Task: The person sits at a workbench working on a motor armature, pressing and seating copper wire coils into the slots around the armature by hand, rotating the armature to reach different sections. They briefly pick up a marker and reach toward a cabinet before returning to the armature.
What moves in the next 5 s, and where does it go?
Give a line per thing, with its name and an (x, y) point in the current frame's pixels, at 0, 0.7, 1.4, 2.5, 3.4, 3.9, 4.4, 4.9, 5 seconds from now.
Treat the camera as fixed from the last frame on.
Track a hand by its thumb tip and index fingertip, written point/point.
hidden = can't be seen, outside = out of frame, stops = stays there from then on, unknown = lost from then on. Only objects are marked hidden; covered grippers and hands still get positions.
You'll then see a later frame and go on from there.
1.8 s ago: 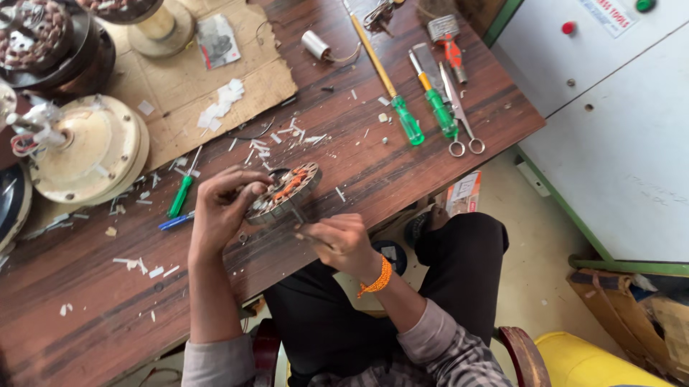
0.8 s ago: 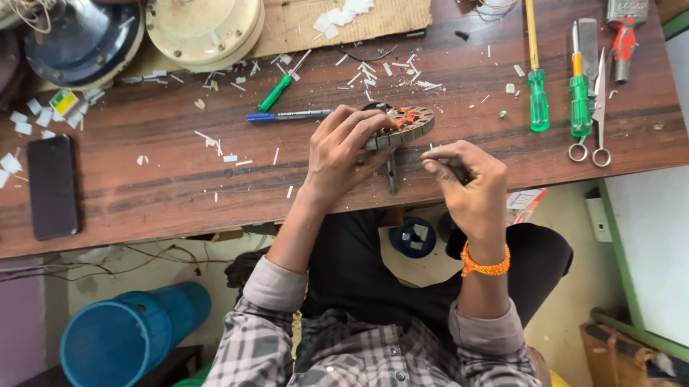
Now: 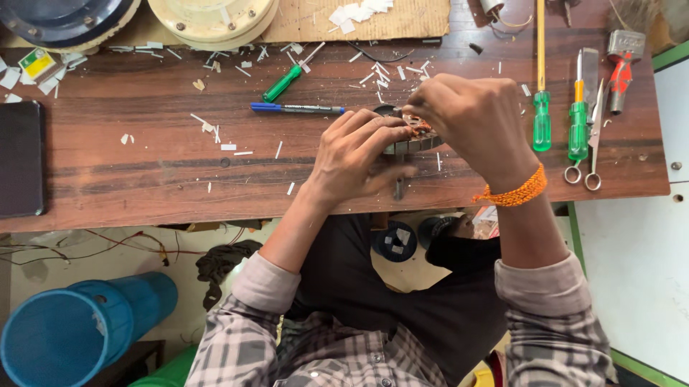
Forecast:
round motor armature with copper coils: (407, 135) (390, 143) (387, 156) (389, 158) (385, 155) (384, 156) (393, 155) (381, 156) (382, 156)
small dark metal hand tool: (438, 176) (422, 171) (423, 192) (450, 150) (420, 175) (407, 207) (472, 202) (440, 156) (442, 157)
left hand: (414, 165)/(406, 129) (379, 137)/(389, 124) (384, 187)/(389, 141) (389, 177)/(389, 151) (377, 149)/(386, 136) (378, 157)/(388, 135) (382, 176)/(390, 146) (377, 172)/(388, 141) (379, 174)/(387, 141)
right hand: (404, 110)/(425, 104) (386, 165)/(397, 151) (406, 184)/(408, 178) (416, 143)/(421, 141) (385, 168)/(392, 156) (391, 197)/(394, 198) (443, 196)/(439, 190) (403, 146)/(406, 141) (406, 147)/(408, 144)

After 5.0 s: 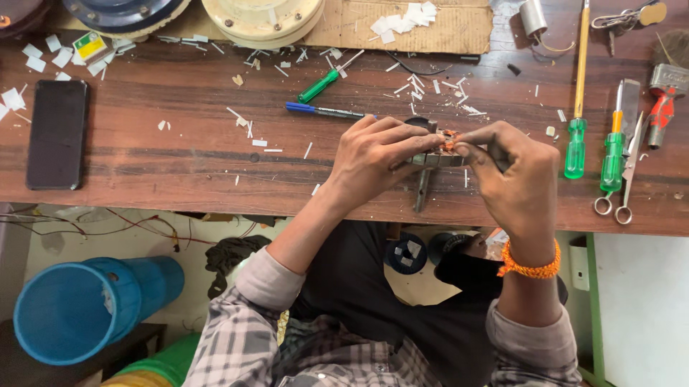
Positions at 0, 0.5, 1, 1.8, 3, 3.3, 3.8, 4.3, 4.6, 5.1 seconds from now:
round motor armature with copper coils: (433, 149) (435, 148) (440, 146) (435, 148) (436, 148) (437, 149) (437, 147) (432, 146) (429, 144) (412, 141)
small dark metal hand tool: (497, 154) (483, 120) (464, 149) (436, 192) (496, 132) (474, 112) (457, 146) (442, 177) (434, 194) (430, 196)
left hand: (426, 167)/(442, 134) (428, 165)/(444, 133) (450, 132)/(446, 98) (428, 139)/(440, 127) (428, 168)/(436, 138) (433, 172)/(436, 139) (448, 128)/(451, 121) (427, 138)/(441, 123) (418, 134)/(430, 122) (385, 99)/(391, 111)
right hand: (462, 142)/(464, 139) (455, 116)/(457, 110) (446, 100)/(466, 96) (424, 181)/(424, 176) (463, 118)/(469, 114) (442, 115)/(452, 107) (442, 98)/(458, 86) (421, 184)/(429, 183) (422, 183)/(421, 175) (417, 181)/(424, 176)

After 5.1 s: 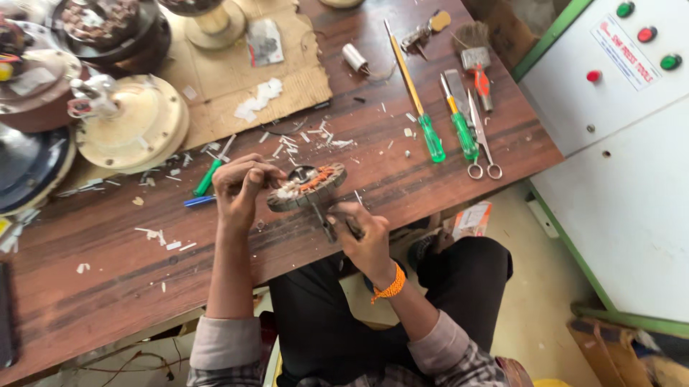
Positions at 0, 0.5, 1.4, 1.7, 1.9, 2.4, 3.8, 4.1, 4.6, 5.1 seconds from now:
round motor armature with copper coils: (307, 187) (309, 184) (316, 187) (319, 186) (322, 184) (325, 186) (321, 186) stops
small dark metal hand tool: (349, 224) (344, 220) (344, 222) (354, 218) (373, 213) (373, 200) (337, 205) (337, 226) (381, 206) (349, 164)
left hand: (259, 167)/(278, 171) (234, 191)/(283, 179) (310, 210)/(308, 178) (320, 204)/(309, 176) (322, 206)/(316, 184) (326, 207)/(315, 186) (311, 188)/(315, 173) (308, 185)/(312, 173) (318, 204)/(310, 180) (322, 202)/(316, 181)
right hand: (332, 216)/(335, 210) (340, 210)/(336, 201) (338, 210)/(330, 203) (341, 207)/(341, 200) (358, 209)/(358, 203) (344, 198)/(346, 189) (308, 206)/(315, 195) (327, 222)/(325, 217) (355, 206)/(359, 200) (324, 164)/(321, 158)

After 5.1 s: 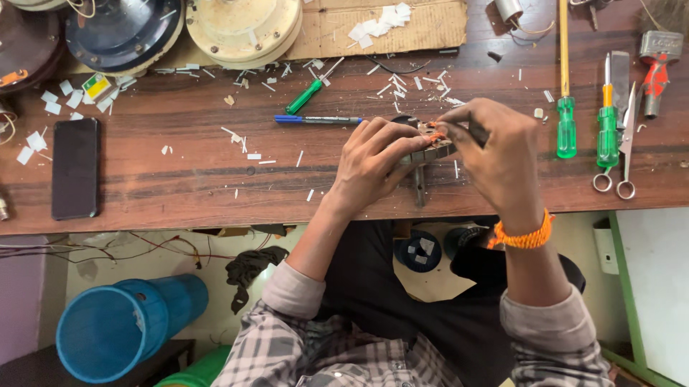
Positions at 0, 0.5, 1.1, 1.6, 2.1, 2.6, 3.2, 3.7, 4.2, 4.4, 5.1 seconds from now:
small dark metal hand tool: (475, 130) (461, 111) (441, 189) (437, 199) (473, 187) (472, 164) (465, 146) (460, 130) (425, 196) (442, 200) (477, 146)
left hand: (421, 162)/(427, 137) (429, 129)/(427, 114) (409, 137)/(419, 131) (423, 177)/(424, 123) (405, 160)/(411, 133) (401, 170)/(411, 135) (419, 169)/(412, 140) (418, 129)/(425, 121) (411, 131)/(418, 124) (420, 179)/(425, 130) (418, 160)/(423, 136)
right hand: (444, 121)/(444, 114) (424, 108)/(439, 100) (419, 176)/(425, 170) (420, 187)/(425, 187) (443, 180)/(442, 170) (441, 146)/(450, 143) (422, 121)/(433, 115) (425, 135)/(434, 121) (412, 187)/(412, 179) (428, 189)/(430, 185) (446, 135)/(453, 133)

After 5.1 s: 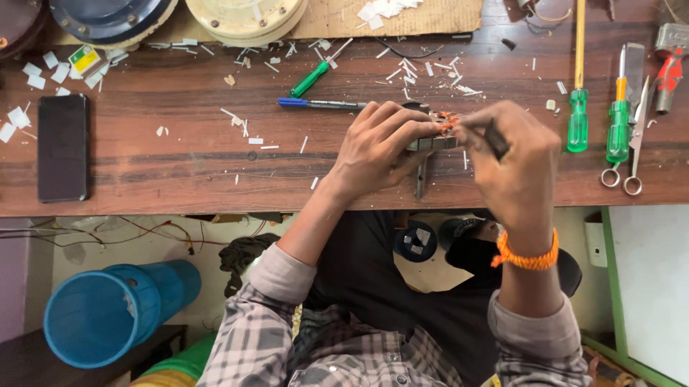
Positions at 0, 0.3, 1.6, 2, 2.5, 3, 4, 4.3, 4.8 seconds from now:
small dark metal hand tool: (493, 138) (474, 106) (479, 184) (484, 145) (479, 142) (474, 140) (506, 183) (486, 142) (474, 137)
left hand: (429, 150)/(437, 125) (439, 167)/(432, 107) (420, 152)/(428, 117) (418, 150)/(427, 117) (429, 113)/(421, 108) (425, 127)/(435, 110) (419, 148)/(426, 118) (421, 148)/(426, 118) (420, 124)/(421, 112)
right hand: (461, 125)/(469, 122) (440, 103)/(441, 96) (454, 171)/(463, 169) (453, 132)/(461, 127) (434, 105)/(449, 98) (435, 138)/(446, 126) (478, 165)/(481, 156) (453, 124)/(461, 117) (425, 99)/(440, 92)

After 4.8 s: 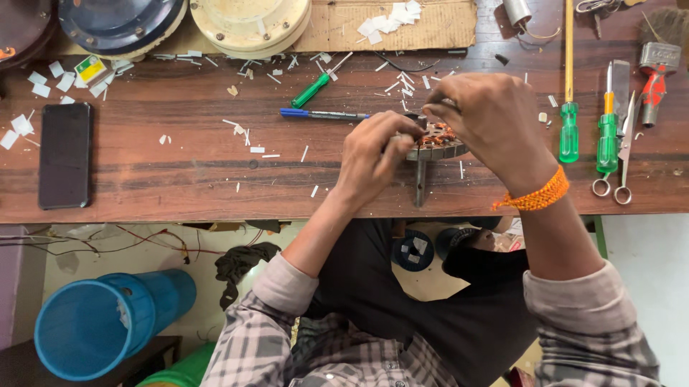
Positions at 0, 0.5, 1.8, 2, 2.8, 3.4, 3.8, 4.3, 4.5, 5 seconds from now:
small dark metal hand tool: (472, 147) (460, 142) (490, 190) (482, 166) (463, 115) (427, 191) (477, 190) (482, 153) (472, 127) hidden
left hand: (419, 135)/(419, 124) (419, 136)/(429, 127) (419, 166)/(429, 140) (423, 164)/(427, 139) (430, 131)/(430, 125) (411, 140)/(418, 132) (423, 165)/(436, 131) (423, 161)/(424, 136) (421, 163)/(424, 136) (428, 131)/(424, 104)
right hand: (424, 111)/(438, 105) (421, 142)/(435, 129) (460, 177)/(466, 169) (450, 151)/(457, 143) (426, 110)/(443, 104) (415, 183)/(417, 176) (452, 176)/(458, 171) (450, 140)/(459, 135) (442, 117)/(444, 108) (424, 107)/(441, 98)

